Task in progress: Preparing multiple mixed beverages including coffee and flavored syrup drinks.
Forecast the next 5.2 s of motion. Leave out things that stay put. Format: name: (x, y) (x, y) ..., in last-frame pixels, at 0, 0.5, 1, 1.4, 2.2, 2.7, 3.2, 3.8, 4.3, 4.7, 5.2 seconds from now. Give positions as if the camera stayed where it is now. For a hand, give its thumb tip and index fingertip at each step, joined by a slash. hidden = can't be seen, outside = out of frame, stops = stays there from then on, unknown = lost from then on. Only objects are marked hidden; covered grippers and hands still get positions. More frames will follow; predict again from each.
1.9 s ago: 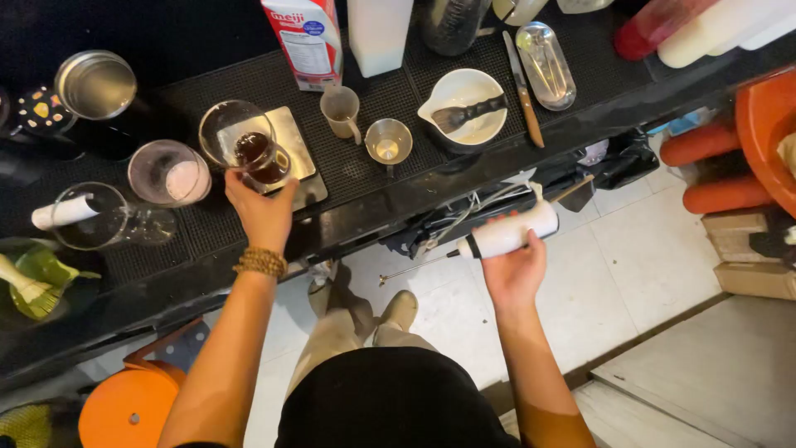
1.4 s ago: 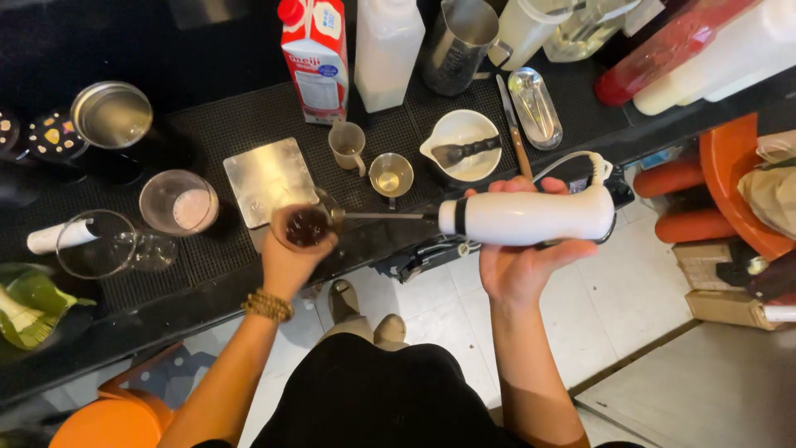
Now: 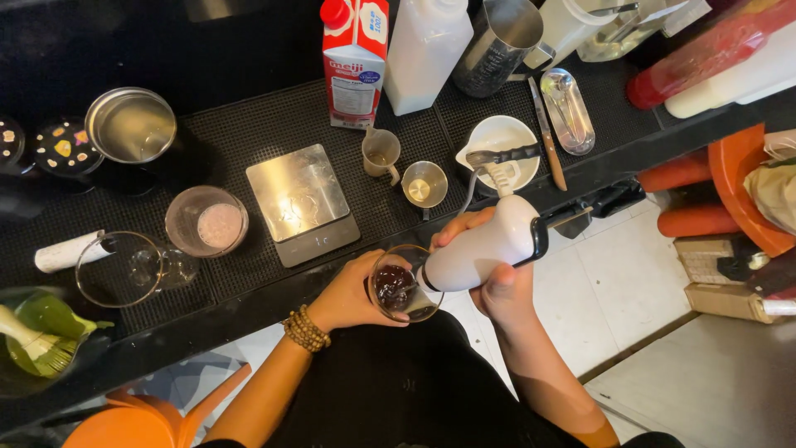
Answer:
glass of coffee: (403, 284) (400, 283) (404, 289) (413, 298) (418, 298) (420, 304) (404, 298) (401, 290) (408, 290) stops
white electric milk frother: (483, 248) (496, 240) (493, 244) (493, 252) (502, 260) (495, 264) (501, 267) (518, 265) (526, 263) (541, 253) (535, 255)
left hand: (404, 325)/(405, 272) (401, 324)/(403, 274) (406, 331)/(409, 276) (405, 342)/(418, 286) (399, 347)/(424, 300) (402, 354)/(428, 307) (393, 346)/(417, 295) (398, 333)/(410, 279) (404, 332)/(415, 275) (407, 332)/(419, 275) (407, 329)/(420, 269)
right hand: (505, 277)/(472, 224) (524, 273)/(485, 217) (517, 274)/(483, 221) (515, 282)/(479, 229) (532, 291)/(488, 236) (529, 294)/(480, 238) (529, 300)/(481, 246) (549, 303)/(498, 245) (556, 305)/(509, 239) (574, 296)/(521, 235) (567, 298)/(515, 234)

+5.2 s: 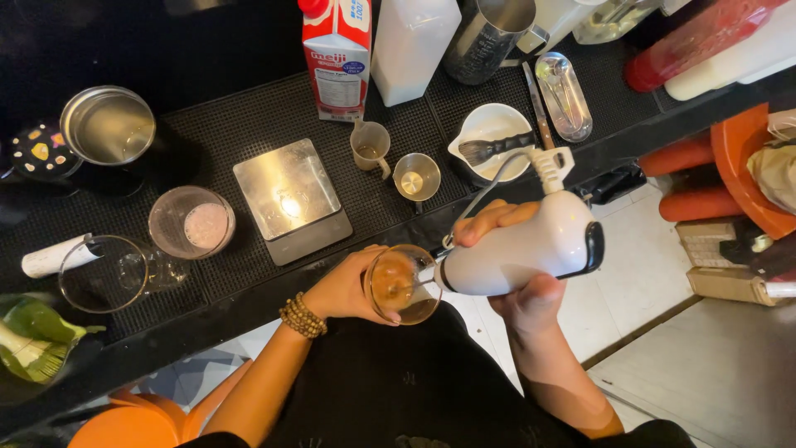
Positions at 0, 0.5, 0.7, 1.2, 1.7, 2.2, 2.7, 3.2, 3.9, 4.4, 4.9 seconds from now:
glass of coffee: (402, 284) (404, 290) (402, 291) (399, 291) (405, 302) (408, 303) (405, 291) (414, 287) (421, 282) (397, 258) (281, 176)
white electric milk frother: (520, 249) (516, 256) (514, 260) (521, 262) (493, 263) (488, 260) (523, 272) (566, 271) (588, 267) (625, 252) (688, 233)
left hand: (398, 326)/(410, 264) (400, 330)/(411, 273) (401, 332)/(412, 272) (397, 332)/(407, 275) (402, 345)/(420, 282) (401, 347)/(422, 266) (402, 334)/(416, 269) (414, 322)/(414, 265) (418, 319)/(416, 264) (406, 298)/(392, 245) (324, 185)/(279, 162)
right hand: (552, 294)/(500, 227) (546, 301)/(496, 228) (547, 307)/(493, 233) (551, 309)/(499, 232) (506, 311)/(471, 236) (497, 307)/(465, 236) (547, 333)/(498, 241) (606, 326)/(547, 238) (645, 326)/(577, 239) (714, 290)/(643, 225) (756, 263)/(722, 215)

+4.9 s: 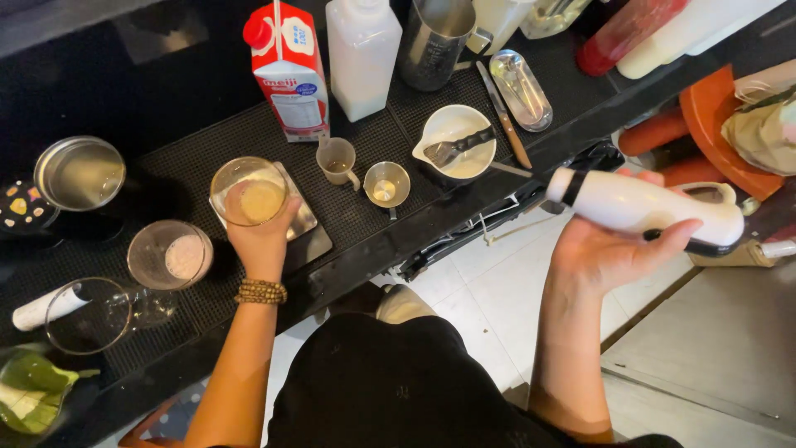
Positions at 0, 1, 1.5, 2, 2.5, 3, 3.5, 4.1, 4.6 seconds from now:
white electric milk frother: (641, 208) outside outside (639, 10) outside outside (557, 227) (541, 235) (545, 240)
left hand: (298, 201)/(253, 183) (291, 335)/(284, 319) (304, 353)/(302, 337) (345, 356)/(347, 333) (386, 344)/(386, 325) (345, 333)/(346, 316) (357, 251)/(354, 222) (363, 285)/(363, 253) (365, 288)/(361, 273)
right hand: (704, 228)/(669, 186) outside outside outside outside outside (618, 233)/(591, 203) (610, 235)/(565, 211) (611, 235)/(567, 207)

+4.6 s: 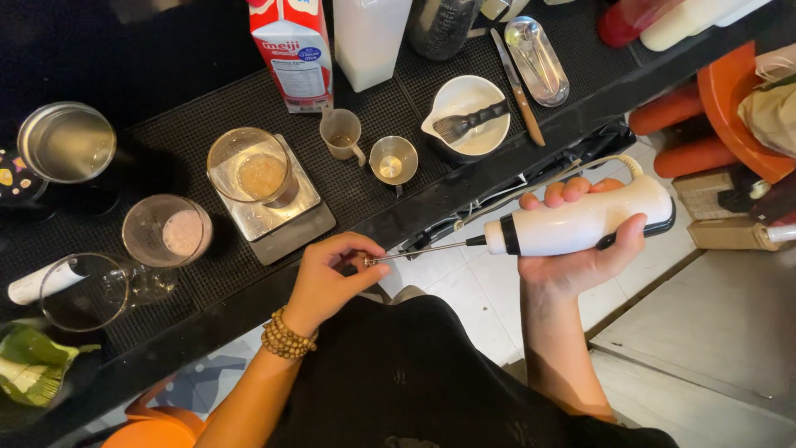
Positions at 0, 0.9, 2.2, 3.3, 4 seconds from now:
white electric milk frother: (576, 224) (567, 217) (617, 237) (608, 244) (451, 251)
left hand: (385, 272)/(381, 257) (393, 263)/(385, 248) (390, 281)/(382, 257) (403, 296)/(391, 249) outside
right hand: (649, 220)/(601, 190) (627, 206)/(593, 190) (706, 243)/(641, 212) (642, 245)/(629, 222) (462, 235)/(459, 221)

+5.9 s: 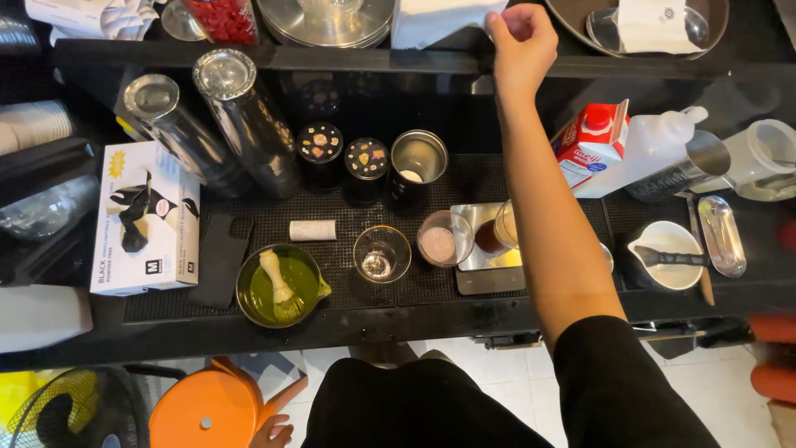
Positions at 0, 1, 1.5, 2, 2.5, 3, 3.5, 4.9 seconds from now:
glass of coffee: (500, 229) (500, 229) (520, 220) (511, 156) stops
plastic cup of pink drink: (444, 239) (444, 239) (444, 239) (444, 239) (442, 242) (439, 222) (392, 217) (400, 213)
empty gold-rimmed footed glass: (382, 258) (382, 258) (382, 258) (382, 258) (382, 258) (375, 244) (378, 280) (608, 328)
white paper napkin: hidden (372, 376) (382, 382) (367, 396) (378, 353) (373, 279) (365, 307) (513, 206)
left hand: (299, 437)/(296, 429) (364, 371)/(373, 359) (394, 363)/(386, 365) (373, 383)/(365, 383) (397, 344)/(386, 340) (396, 269)/(365, 244) (390, 304)/(368, 273) (512, 215)/(524, 193)
right hand: (493, 13)/(505, 18) (431, 400)/(425, 386) (492, 234)/(534, 214) (485, 171)/(520, 155) (417, 282)/(462, 229) (419, 250)/(459, 211) (382, 247)/(420, 197) (574, 339)/(611, 308)

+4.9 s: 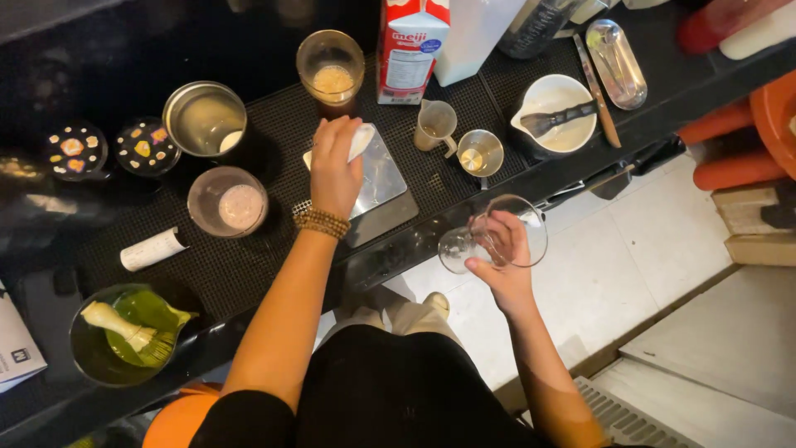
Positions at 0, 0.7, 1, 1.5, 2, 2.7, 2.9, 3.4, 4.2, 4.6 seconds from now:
empty gold-rimmed footed glass: (498, 236) (494, 230) (450, 176) (356, 154) (372, 160) stops
white paper napkin: (352, 143) (370, 176) (351, 214) (277, 346) (339, 297) (657, 201) hidden hidden hidden hidden
red syrup bottle with white cap: (725, 21) (725, 21) (725, 21) (725, 21) (725, 21) (725, 21) (725, 21) outside (463, 238) (386, 302)
left hand: (357, 153)/(356, 123) (376, 200)/(387, 175) (337, 252)/(351, 221) (258, 356)/(251, 339) (324, 299)/(326, 279) (617, 238)/(613, 215) (619, 234)/(611, 214) (694, 202)/(686, 186) (467, 289)/(436, 238) (409, 381)/(384, 286)
right hand: (465, 264)/(494, 214) (462, 261)/(492, 205) (417, 212)/(453, 151) (368, 208)/(397, 154) (403, 251)/(406, 209) (666, 208)/(667, 202) (699, 138)/(702, 144) outside (568, 153)/(589, 156) (476, 210)/(461, 171)

